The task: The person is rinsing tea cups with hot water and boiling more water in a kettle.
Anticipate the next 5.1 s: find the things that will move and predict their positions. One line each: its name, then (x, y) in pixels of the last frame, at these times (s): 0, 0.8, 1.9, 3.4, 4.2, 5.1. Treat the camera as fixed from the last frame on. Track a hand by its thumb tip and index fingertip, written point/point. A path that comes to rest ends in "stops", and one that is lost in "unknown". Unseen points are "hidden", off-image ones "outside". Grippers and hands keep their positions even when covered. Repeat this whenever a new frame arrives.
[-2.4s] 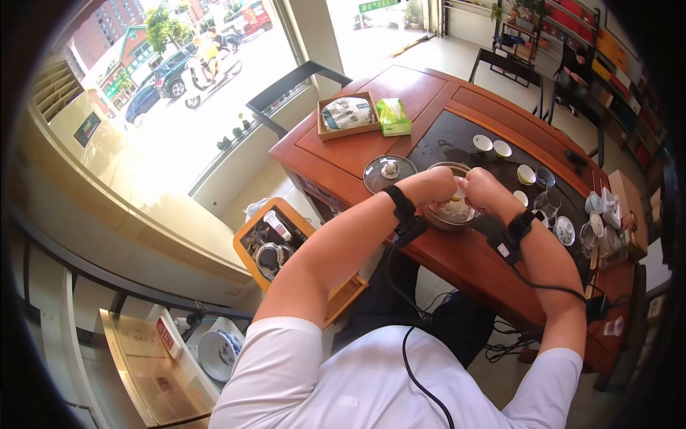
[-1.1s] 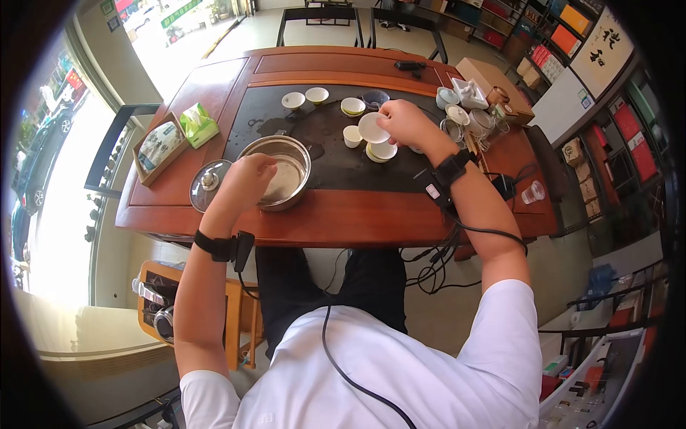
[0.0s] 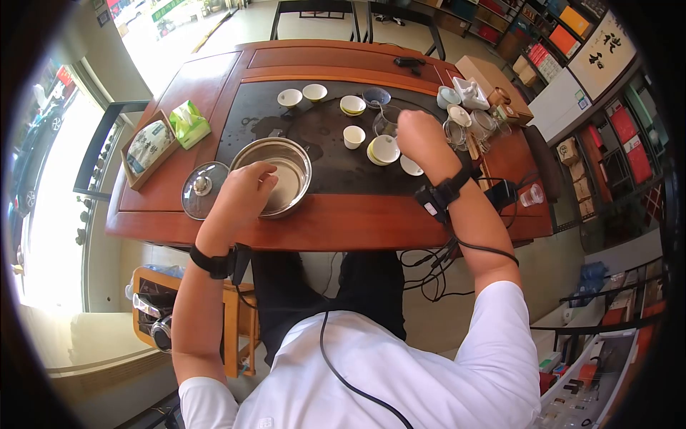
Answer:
white and yellow teacup: (289, 99) (278, 92) (267, 167) (255, 169) (260, 172) (357, 119)
left hand: (274, 178)/(273, 170) (258, 166)/(258, 158) (260, 174)/(254, 174) (258, 175)/(254, 187) (255, 173)/(253, 182) (260, 176)/(256, 163)
right hand: (401, 131)/(402, 131) (284, 97)/(284, 106) (281, 179)/(281, 180) (271, 181)/(273, 183) (272, 177)/(278, 183) (360, 115)/(364, 118)

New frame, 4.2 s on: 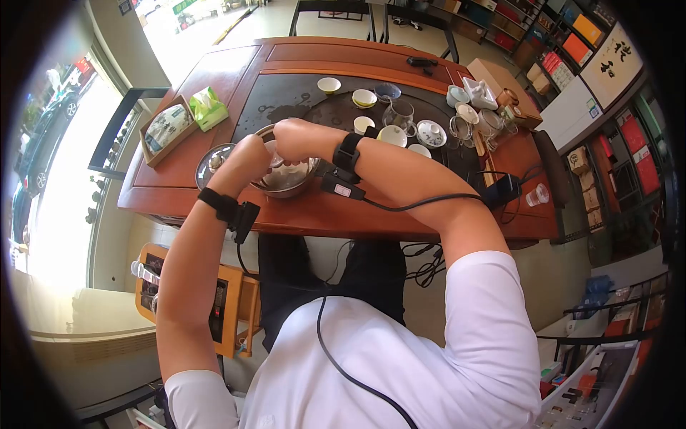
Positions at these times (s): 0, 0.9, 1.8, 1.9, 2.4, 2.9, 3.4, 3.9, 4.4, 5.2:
white and yellow teacup: (273, 152) (365, 106) (420, 153) stops
white and yellow teacup: (329, 86) (329, 86) (329, 86) (329, 86) (329, 86) (301, 80) (279, 161) (273, 150) (271, 143) (271, 143)
left hand: (269, 153)/(266, 162) (273, 154)/(270, 143) (285, 160)/(282, 151) (285, 159)/(282, 151) (288, 165)/(288, 155) (258, 139)/(258, 134) (259, 151)/(253, 158) (270, 147)/(260, 152) (275, 146)/(267, 153) (271, 153)/(266, 164)
right hand: (284, 156)/(290, 162) (369, 102)/(372, 106) (434, 143)/(439, 147) (427, 126)/(433, 127) (330, 84)/(335, 93) (310, 78)/(311, 86) (287, 155)/(289, 150) (282, 161)/(285, 165) (285, 158)/(286, 161) (278, 150)/(283, 156)

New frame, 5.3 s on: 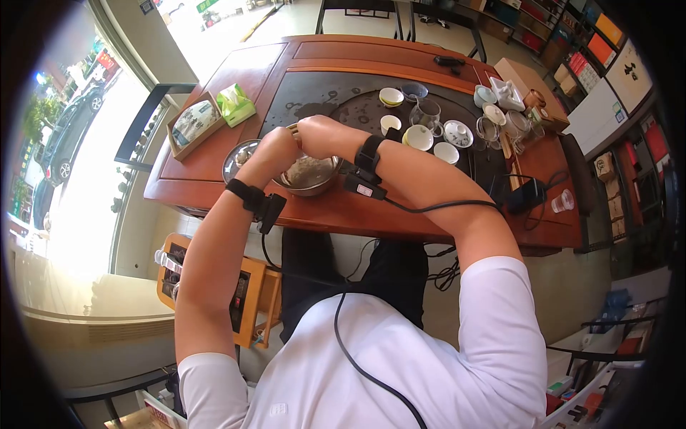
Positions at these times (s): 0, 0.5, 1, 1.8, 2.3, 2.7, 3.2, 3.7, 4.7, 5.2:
white and yellow teacup: (296, 135) (291, 135) (294, 143) (452, 145) (446, 149) stops
white and yellow teacup: (391, 95) (391, 95) (391, 95) (391, 95) (391, 95) (384, 96) (371, 81) (306, 150) (304, 147) (300, 144)
left hand: (294, 148)/(289, 155) (290, 139)/(286, 139) (298, 154)/(293, 136) (310, 153)/(304, 144) (307, 158)/(304, 147) (299, 152)/(297, 142) (293, 140)/(290, 133) (279, 136)/(275, 139) (296, 138)/(291, 140) (298, 140)/(293, 148)
right hand: (306, 143)/(311, 145) (307, 139)/(304, 133) (306, 136)/(308, 133) (464, 140)/(462, 147) (452, 117)/(456, 117) (392, 102)/(391, 100) (380, 89)/(380, 84) (324, 157)/(322, 153) (312, 144)/(315, 140) (317, 147)/(317, 144)

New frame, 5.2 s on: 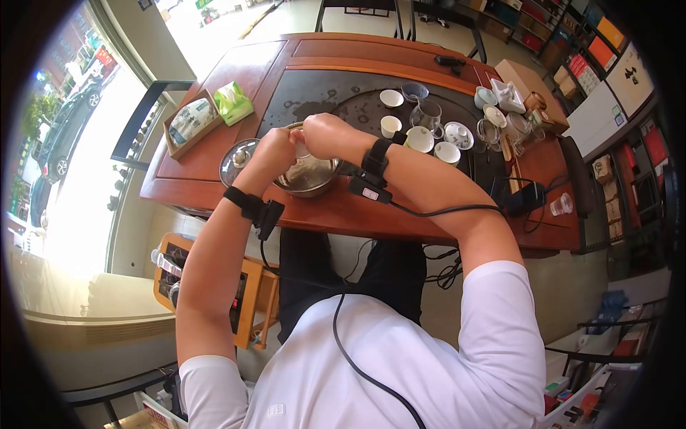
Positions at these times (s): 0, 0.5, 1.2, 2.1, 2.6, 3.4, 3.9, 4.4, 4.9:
white and yellow teacup: (299, 145) (298, 144) (442, 113) hidden hidden (449, 152) stops
white and yellow teacup: (391, 99) (391, 99) (391, 99) (391, 99) (380, 90) (293, 157) (299, 139) (299, 142) (300, 145)
left hand: (297, 140)/(292, 148) (296, 141)/(295, 148) (300, 159)/(295, 147) (297, 152)/(293, 141) (293, 145)/(291, 137) (283, 146)/(273, 157) (292, 142)/(287, 141) (292, 139)/(290, 145) (292, 141)/(291, 139)
right hand: (316, 148)/(316, 144) (310, 145)/(312, 141) (453, 108)/(457, 108) (401, 100)/(406, 97) (381, 95)/(387, 92) (311, 165)/(313, 164) (296, 150)/(302, 134) (298, 150)/(308, 156) (308, 139)/(296, 138)

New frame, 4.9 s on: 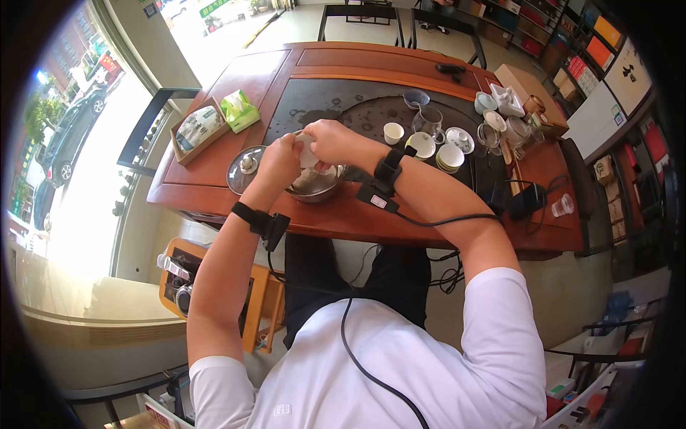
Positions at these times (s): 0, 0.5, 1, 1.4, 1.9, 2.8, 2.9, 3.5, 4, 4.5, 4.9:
stainless steel pot: (312, 174) (312, 174) (312, 174) (311, 164) (311, 164) (272, 219) (268, 233) (302, 278) (298, 245) hidden hidden
white and yellow teacup: (307, 151) (326, 133) (455, 144) (451, 152) stops
left hand: (299, 147)/(297, 145) (300, 171)/(298, 146) (285, 156)/(256, 146) (288, 166)/(282, 188) (299, 187)/(289, 185) (267, 244)/(273, 232) (266, 258)/(272, 247) (303, 301)/(304, 290) (302, 258)/(291, 255) (283, 219)/(271, 223) (279, 213)/(268, 218)
right hand: (314, 145)/(303, 144) (338, 132)/(332, 117) (467, 146)/(471, 151) (459, 145)/(470, 149) (333, 160)/(343, 163) (300, 195)/(299, 198) (290, 212)/(290, 211) (328, 216)/(324, 198) (365, 227)/(359, 208) (374, 210)/(367, 189) (367, 217)/(360, 196)

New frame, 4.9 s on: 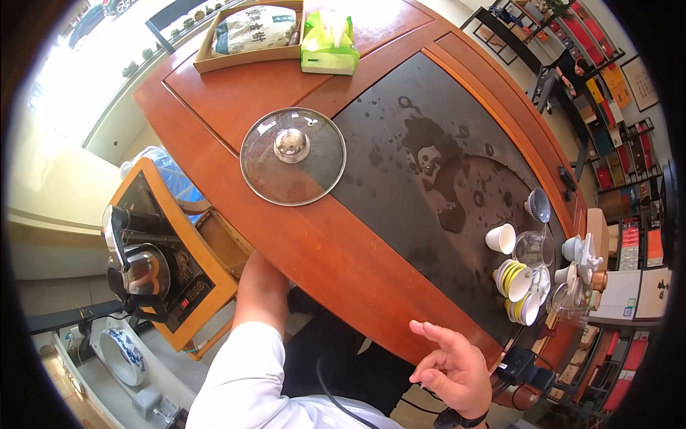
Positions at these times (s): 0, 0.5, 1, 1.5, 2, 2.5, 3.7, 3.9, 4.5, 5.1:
stainless steel pot: hidden hidden hidden (287, 288) (199, 380) (285, 322) (446, 122) (446, 125) (454, 129) (469, 144)
dark wooden tea tongs: hidden hidden hidden hidden hidden (526, 416) hidden hidden (530, 357) (550, 334)
left hand: (292, 194)/(276, 188) (290, 193)/(272, 189) (290, 216)/(263, 214) (289, 308)/(261, 290) (185, 400)/(190, 370) (228, 362)/(255, 315) (429, 109)/(420, 126) (426, 123)/(411, 131) (439, 131)/(409, 131) (439, 227)/(424, 222)
right hand: (420, 374)/(427, 326) (414, 373)/(420, 322) (419, 405)/(423, 358) outside outside (426, 409)/(427, 385) (524, 336)/(520, 329) (519, 333)/(523, 326) (525, 359)/(523, 346) (521, 350)/(530, 338)

